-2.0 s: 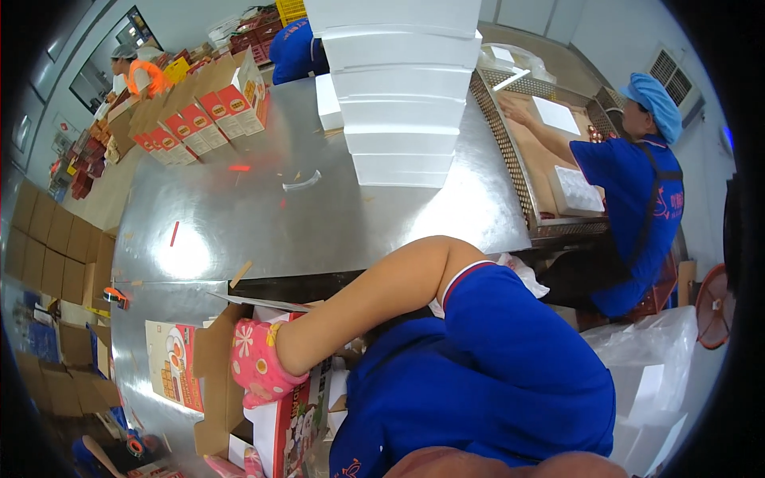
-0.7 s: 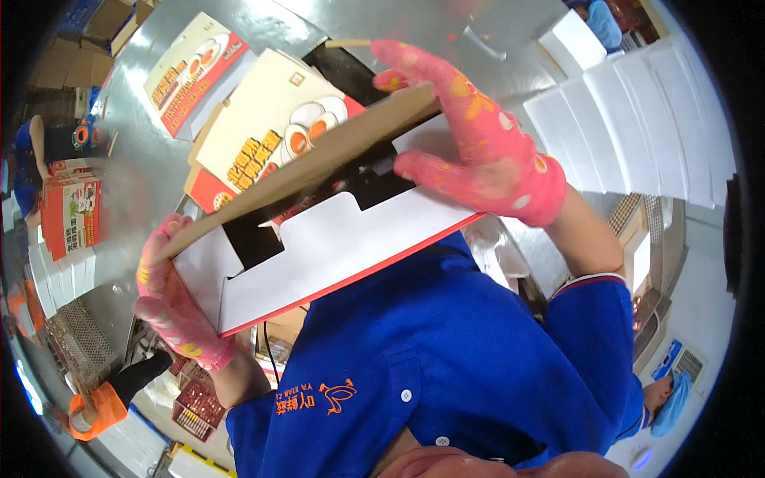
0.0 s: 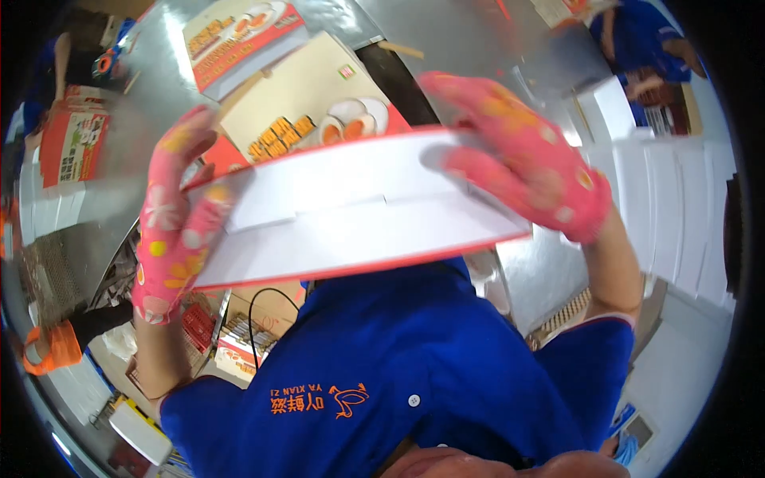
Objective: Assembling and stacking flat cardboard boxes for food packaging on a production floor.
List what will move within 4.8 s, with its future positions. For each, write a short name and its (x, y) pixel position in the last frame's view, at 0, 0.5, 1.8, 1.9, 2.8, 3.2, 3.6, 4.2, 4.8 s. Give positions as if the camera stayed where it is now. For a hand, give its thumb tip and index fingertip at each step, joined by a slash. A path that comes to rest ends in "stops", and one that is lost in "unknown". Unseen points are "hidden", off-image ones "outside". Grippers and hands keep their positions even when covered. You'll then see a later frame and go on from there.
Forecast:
red and cream printed egg box: (353, 209) hidden (214, 3) stops
red and cream printed egg box: (308, 108) (308, 108) (323, 123) (316, 132) (259, 29) (327, 79) (360, 77) (263, 67) (348, 54)
white plastic carry handle: hidden hidden hidden (459, 130) (295, 49) (308, 87) (323, 133) (243, 194) (313, 157)
left hand: (241, 187)/(200, 116) (53, 155)/(75, 86) (253, 138)/(233, 123) (247, 128)/(230, 114) (261, 106)/(270, 80) (313, 152)/(316, 116) (327, 171)/(330, 139) (242, 120)/(239, 99) (317, 150)/(315, 134)
right hand: (462, 161)/(442, 86) outside (497, 134)/(489, 136) (471, 150)/(463, 156) (331, 69)/(322, 57) (359, 171)/(341, 137) (379, 151)/(339, 118) (345, 266)/(308, 215) (348, 198)/(343, 178)

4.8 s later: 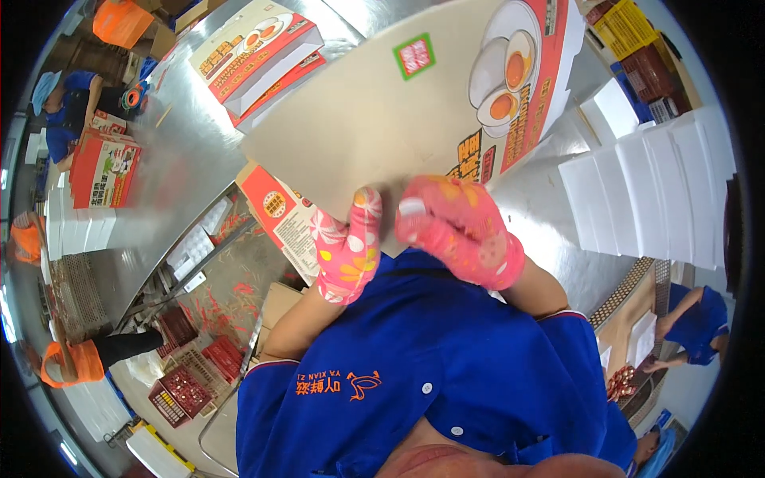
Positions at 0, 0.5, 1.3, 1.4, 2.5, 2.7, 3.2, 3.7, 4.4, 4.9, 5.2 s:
red and cream printed egg box: (418, 125) (441, 145) (350, 119) (354, 127) (301, 194) (298, 174) (313, 210) (338, 195) (357, 208) (349, 209) (367, 238)
white plastic carry handle: (410, 209) (396, 202) hidden hidden hidden hidden hidden hidden hidden hidden hidden
left hand: (366, 197)/(362, 182) (385, 219)/(394, 207) (222, 146)/(249, 136) (230, 141)/(259, 134) (200, 292)/(129, 203) (232, 311)/(132, 237) (216, 380)/(143, 268) (254, 259)/(211, 207) (224, 281)/(235, 249) (269, 239)/(249, 202) (221, 271)/(258, 252)
right hand: (405, 238)/(400, 221) (403, 206)/(391, 223) (574, 107)/(576, 94) (572, 91)/(574, 78) (543, 107)/(427, 70) (610, 86)/(568, 14) (321, 226)/(349, 194) (473, 72)/(436, 52) (453, 187)/(422, 149) (432, 156)/(398, 114) (510, 180)/(485, 158)

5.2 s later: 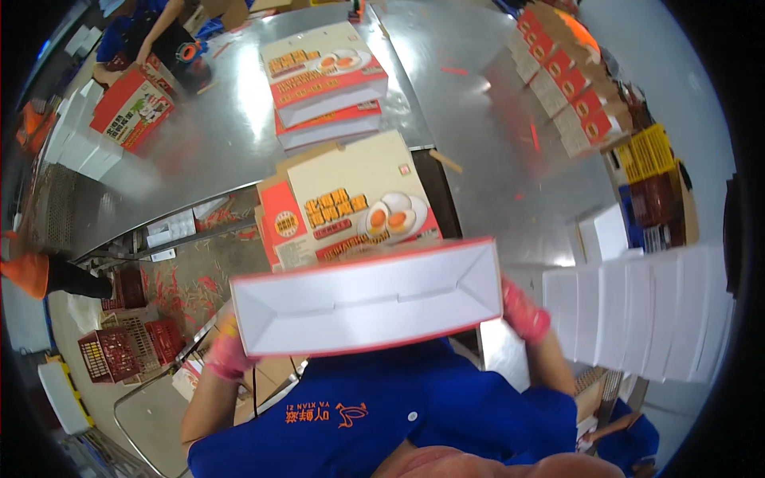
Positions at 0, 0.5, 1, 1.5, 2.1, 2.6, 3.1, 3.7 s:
red and cream printed egg box: (367, 296) (315, 51) (306, 71) (306, 71) (306, 71) hidden hidden hidden
white woven sack: (439, 362) (439, 362) (439, 362) (439, 362) (439, 362) (439, 362) (439, 362) (436, 389)
left hand: (222, 274)/(260, 271) (217, 80)/(233, 73) (349, 311)/(340, 283) (348, 296)/(334, 276) (370, 390)/(364, 384) (330, 451)/(335, 444) (273, 431)/(274, 426) (417, 374)/(418, 355)
right hand: (505, 284)/(488, 260) (414, 39)/(410, 14) (364, 276)/(356, 248) (345, 272)/(331, 248) (301, 264)/(284, 250) (404, 397)/(404, 395) (440, 404)/(455, 396) (422, 387)/(420, 382)

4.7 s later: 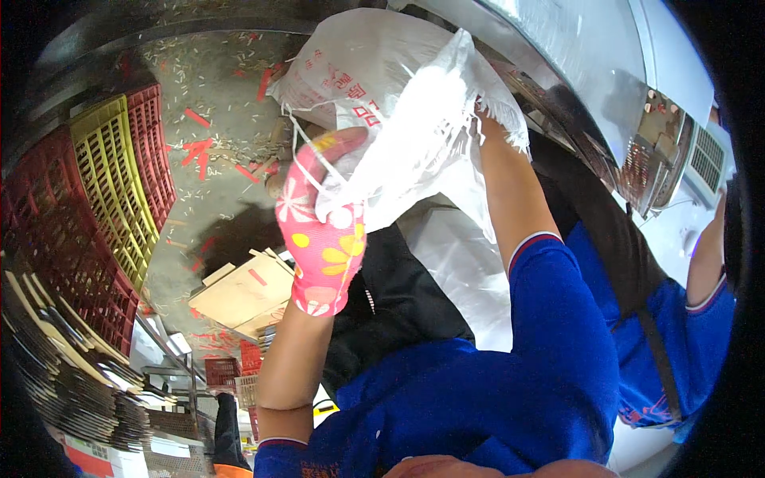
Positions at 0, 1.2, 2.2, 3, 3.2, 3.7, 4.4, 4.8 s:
white woven sack: (400, 114) (379, 123) stops
left hand: (350, 183)/(325, 140) (245, 384)/(233, 362) (88, 389)/(87, 401) unknown

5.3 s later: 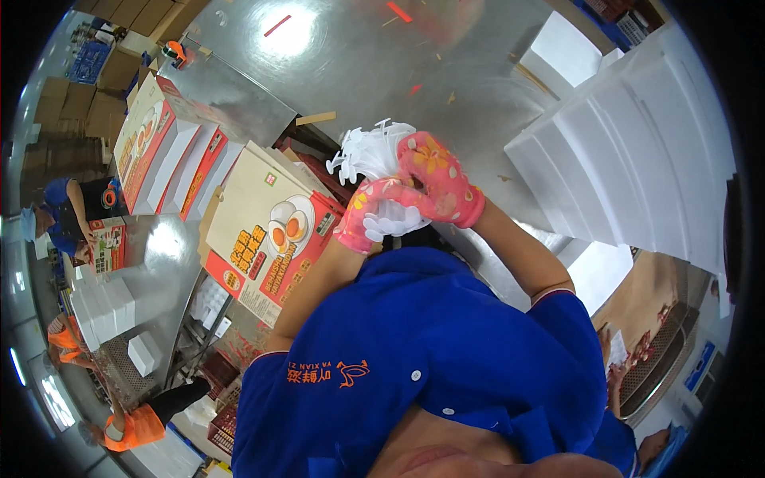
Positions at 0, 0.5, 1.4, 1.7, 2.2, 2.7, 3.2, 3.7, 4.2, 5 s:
red and cream printed egg box: (269, 233) (269, 233) (269, 233) (269, 233) (269, 233) (269, 233) (269, 233) (269, 233) (275, 248) (166, 299)
bundle of white plastic handles: (380, 177) (375, 229) (383, 265) (399, 178) (441, 142) (451, 151) (452, 150) (442, 151) stops
thin rubber band: hidden (406, 210) hidden hidden (486, 223) stops
left hand: (398, 202)/(412, 192) (370, 238)/(388, 246) (374, 284)/(383, 259) (397, 192)/(396, 173) (450, 156)/(419, 115) (439, 159)/(405, 123) (428, 163)/(417, 138) (425, 186)/(418, 165) (253, 212)/(233, 203) (154, 293)/(158, 280)
right hand: (394, 189)/(414, 180) (440, 211)/(449, 206) (451, 184)/(453, 191) (485, 177)/(486, 177) (534, 228)/(540, 227) (466, 188)/(478, 180) (498, 170)/(500, 172) (497, 156)/(504, 155) (428, 237)/(423, 231) (219, 286)/(213, 279)

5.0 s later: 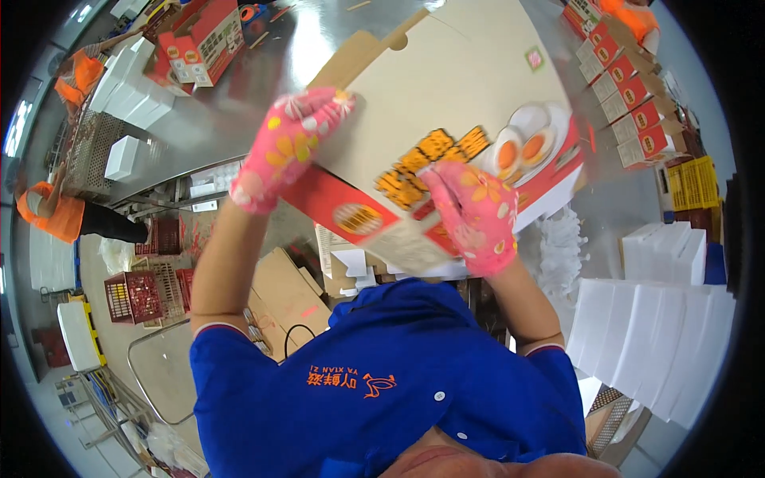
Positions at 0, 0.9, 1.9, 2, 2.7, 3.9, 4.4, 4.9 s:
red and cream printed egg box: (442, 137) (449, 194) (459, 132) (469, 134) (460, 150) (333, 195) (427, 216) (406, 198)
white plastic carry handle: (428, 173) (413, 206) (444, 223) (444, 217) (395, 193) hidden hidden hidden
left hand: (340, 106)/(346, 102) (387, 234)/(390, 214) (372, 189)/(373, 175) (380, 192)/(381, 178) (377, 219)/(368, 188) (287, 144)/(312, 107) (250, 244)/(269, 166) (282, 266)/(207, 149)
right hand: (435, 184)/(437, 172) (445, 226)/(430, 200) (440, 227)/(445, 216) (433, 220)/(437, 209) (398, 221)/(395, 222) (498, 129)/(564, 65) (523, 155)/(563, 123) (633, 186)/(615, 128)

